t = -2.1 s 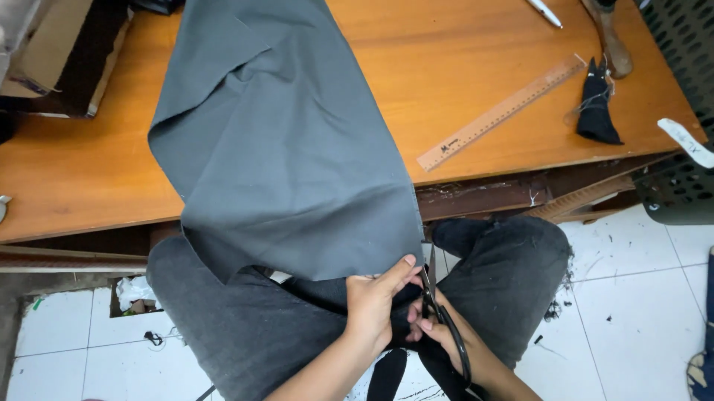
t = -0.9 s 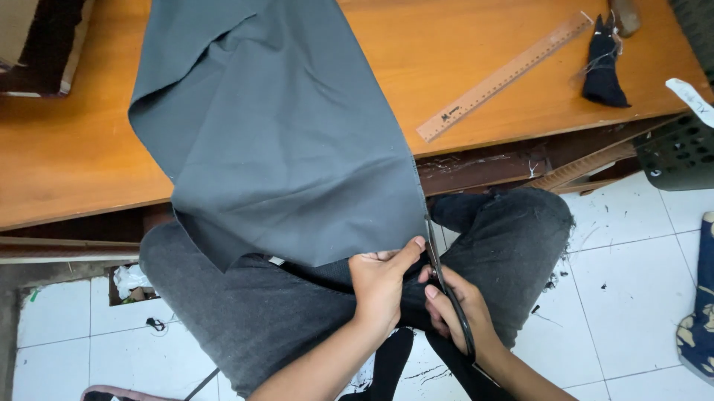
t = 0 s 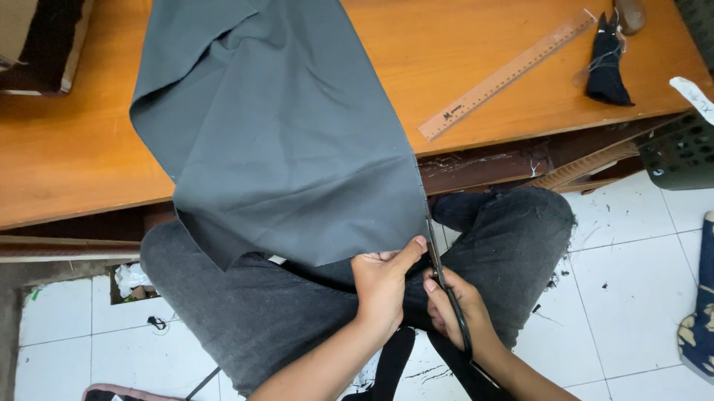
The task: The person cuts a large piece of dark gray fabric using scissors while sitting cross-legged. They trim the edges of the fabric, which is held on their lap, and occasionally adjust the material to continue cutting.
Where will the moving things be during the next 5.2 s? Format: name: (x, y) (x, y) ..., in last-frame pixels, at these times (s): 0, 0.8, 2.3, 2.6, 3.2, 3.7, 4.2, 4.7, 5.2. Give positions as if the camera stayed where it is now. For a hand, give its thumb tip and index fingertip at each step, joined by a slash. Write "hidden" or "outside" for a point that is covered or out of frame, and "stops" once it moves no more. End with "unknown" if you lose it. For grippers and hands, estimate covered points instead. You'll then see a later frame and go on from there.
left hand: (423, 240)/(421, 245) (425, 242)/(420, 255) (424, 244)/(424, 248) (423, 244)/(423, 252) (423, 244)/(419, 262) (424, 244)/(417, 263) (423, 245)/(419, 263) (423, 246)/(424, 264) (423, 248)/(424, 259)
right hand: (426, 281)/(422, 289) (431, 280)/(426, 297) (428, 280)/(429, 300) (436, 280)/(428, 297) (432, 275)/(426, 293) (430, 277)/(426, 293) (437, 278)/(426, 296) (440, 277)/(424, 289) (434, 273)/(422, 288)

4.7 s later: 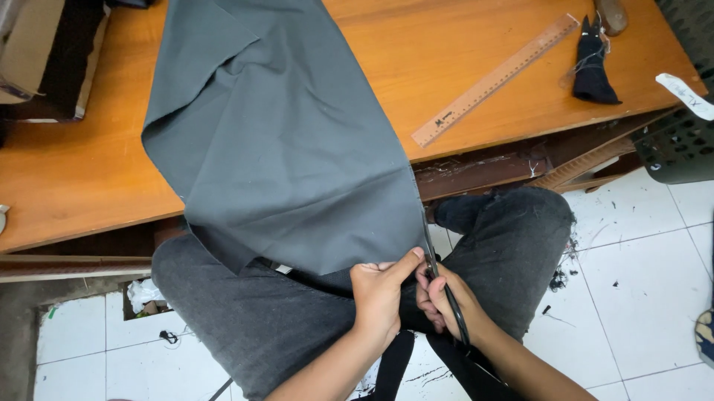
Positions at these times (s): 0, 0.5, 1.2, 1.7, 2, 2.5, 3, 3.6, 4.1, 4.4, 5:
right hand: (438, 279)/(424, 292) (431, 275)/(422, 291) (426, 273)/(421, 287) (431, 272)/(421, 291) (430, 270)/(420, 290) (424, 271)/(420, 290) (429, 270)/(419, 286) (424, 268)/(417, 287) (432, 266)/(422, 284) stops

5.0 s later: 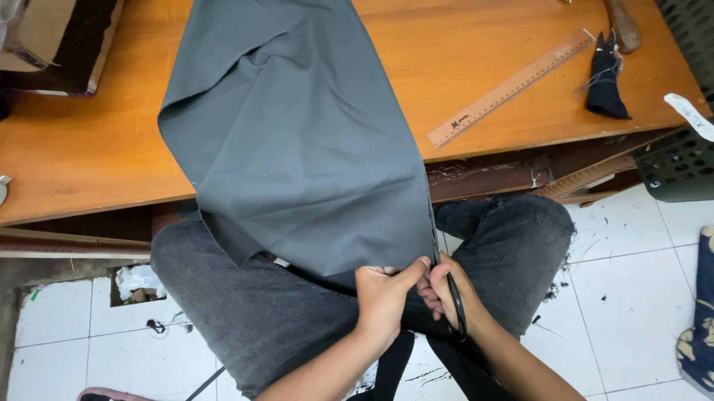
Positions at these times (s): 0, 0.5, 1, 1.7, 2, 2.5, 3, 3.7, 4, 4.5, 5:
large black-handled scissors: (441, 264) (440, 261) (439, 259) (440, 259) (440, 257) (439, 254) (439, 252) (437, 249) (437, 248) (440, 247) (438, 242)
right hand: (441, 266)/(425, 280) (431, 260)/(426, 282) (431, 259)/(426, 284) (437, 262)/(425, 280) (440, 261)/(423, 275) (425, 253)/(430, 281) (431, 256)/(432, 278) (428, 252)/(426, 275) (430, 254)/(425, 278) (438, 255)/(417, 268) (431, 245)/(431, 269)

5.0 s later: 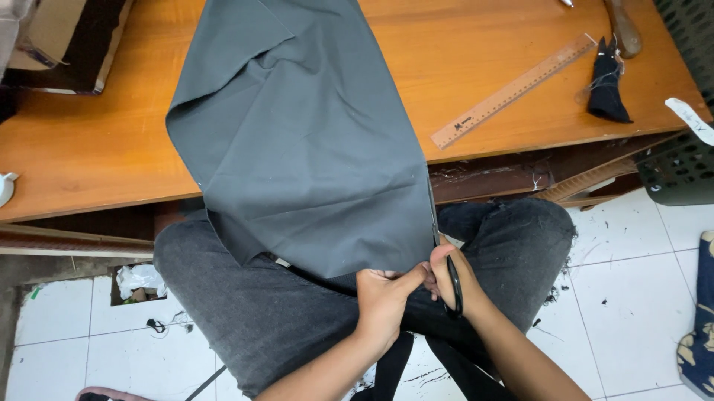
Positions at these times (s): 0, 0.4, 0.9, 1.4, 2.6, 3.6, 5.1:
dark gray fabric piece: (302, 136) (303, 136) (304, 136) (304, 137) (304, 139) (307, 145) (308, 149)
left hand: (429, 265)/(426, 276) (430, 267)/(428, 278) (430, 268)/(427, 279) (430, 268)/(430, 278) (429, 270)/(429, 277) (427, 281)/(423, 280) (426, 287)/(417, 295)
right hand: (434, 246)/(434, 270) (432, 242)/(431, 270) (440, 243)/(409, 239) (444, 241)/(408, 234) (435, 228)/(433, 256) (439, 234)/(408, 243) (439, 230)/(402, 230)

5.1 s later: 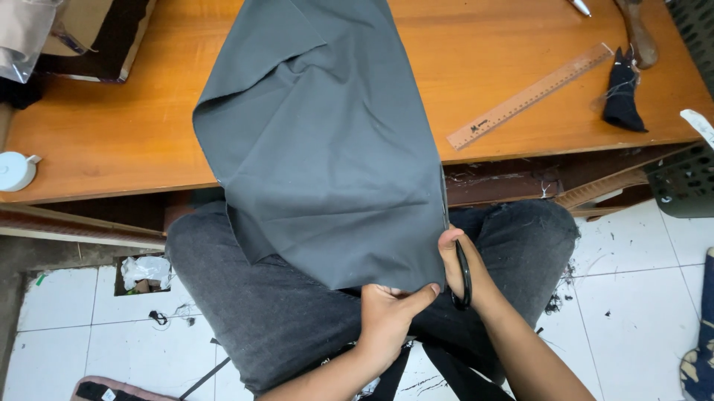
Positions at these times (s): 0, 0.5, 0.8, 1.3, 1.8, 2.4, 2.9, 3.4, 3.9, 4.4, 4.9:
dark gray fabric piece: (326, 145) (326, 147) (324, 147) (326, 150) (327, 153) (328, 157) (330, 159) (330, 162) stops
left hand: (438, 286)/(429, 293) (435, 286)/(422, 293) (433, 288)/(429, 291) (433, 294)/(409, 312) (433, 300)/(406, 322) (434, 308)/(401, 328) (433, 313)/(403, 333) (435, 320)/(398, 342) (433, 323)/(412, 340) (433, 330)/(406, 352) (431, 334)/(406, 356)
right hand: (453, 228)/(414, 229) (447, 226)/(443, 257) (452, 231)/(418, 252) (453, 228)/(412, 240) (453, 228)/(415, 257) (453, 226)/(418, 252) (454, 227)/(404, 245) (453, 228)/(402, 247) (450, 225)/(400, 251) (450, 224)/(409, 260) (447, 223)/(406, 258)

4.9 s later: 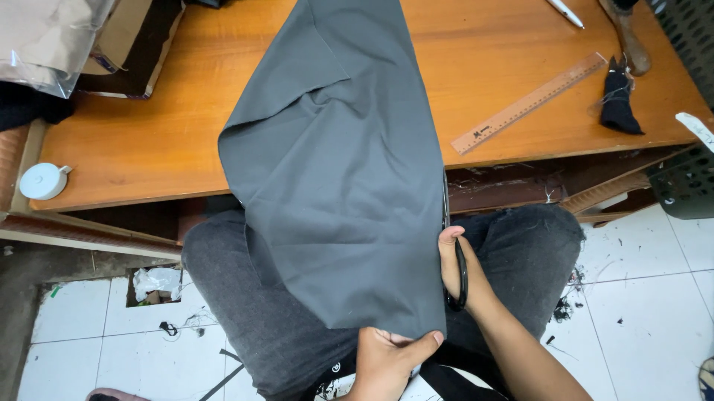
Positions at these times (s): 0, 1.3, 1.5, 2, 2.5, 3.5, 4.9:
dark gray fabric piece: (343, 173) (343, 179) (342, 180) (342, 180) (346, 177) (341, 114) (334, 118)
large black-handled scissors: (451, 229) (460, 237) (473, 243) (484, 222) (475, 281) (472, 236) (447, 297)
left hand: (441, 333)/(418, 354) (428, 344)/(403, 362) (429, 344)/(387, 368) (434, 340)/(408, 362) (434, 335)/(383, 355) (359, 98)/(348, 49) (423, 248)/(417, 261)
right hand: (454, 223)/(415, 260) (481, 235)/(426, 249) (488, 240)/(445, 246) (444, 223)/(459, 215) (443, 285)/(453, 275) (431, 238)/(453, 235) (447, 307)/(436, 285)

